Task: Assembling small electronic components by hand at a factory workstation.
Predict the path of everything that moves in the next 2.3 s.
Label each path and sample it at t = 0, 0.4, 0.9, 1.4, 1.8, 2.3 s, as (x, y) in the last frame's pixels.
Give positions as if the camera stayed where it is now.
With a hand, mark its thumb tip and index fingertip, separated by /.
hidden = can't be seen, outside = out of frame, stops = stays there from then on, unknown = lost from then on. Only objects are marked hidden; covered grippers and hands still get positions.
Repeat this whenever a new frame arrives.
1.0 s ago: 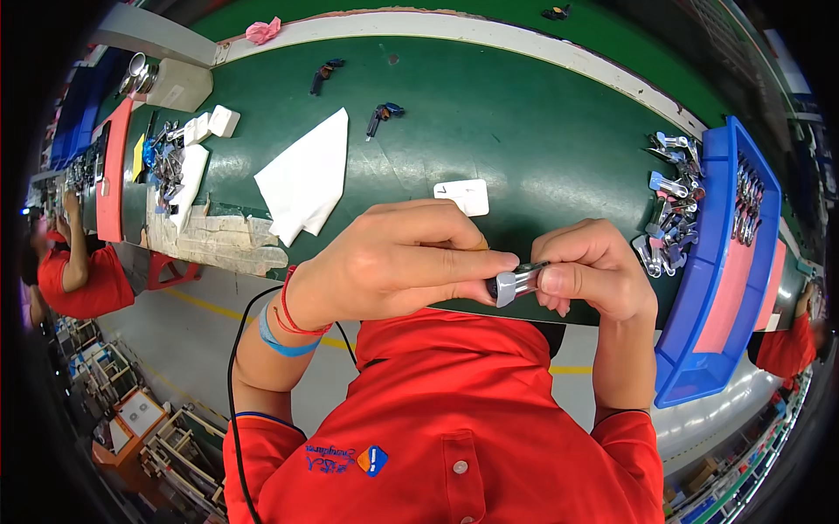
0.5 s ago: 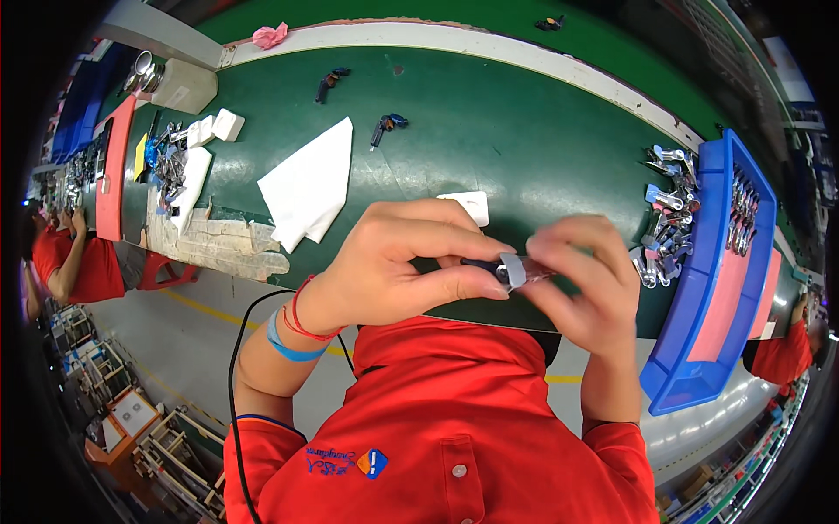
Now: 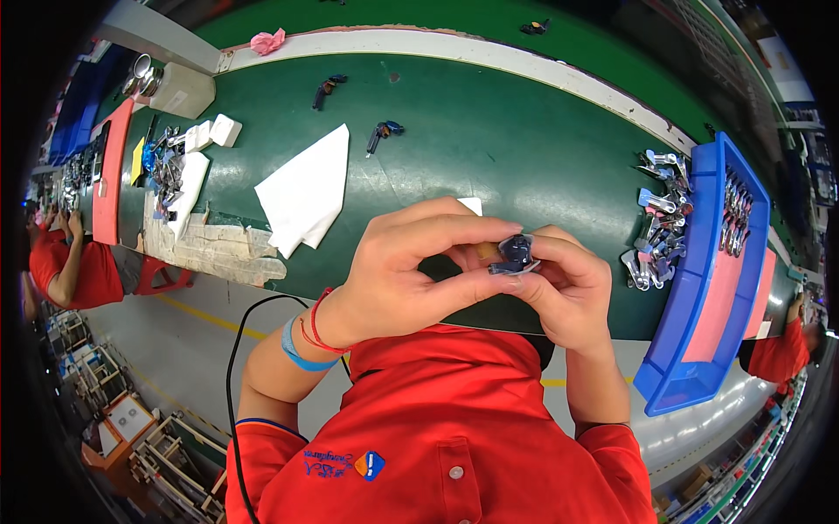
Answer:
metal clip with black tip: (514, 255) (515, 267) (748, 263) (726, 247) (663, 228) (664, 233)
left hand: (500, 283)/(514, 227) (510, 289)/(526, 233) (490, 320)/(508, 303) (477, 302)/(488, 294) (472, 289)/(478, 283) (472, 290)/(480, 283)
right hand: (505, 283)/(512, 243) (530, 283)/(549, 247) (745, 270)/(740, 271) (728, 260)/(727, 259) (681, 261)/(680, 255) (726, 240)/(733, 250)

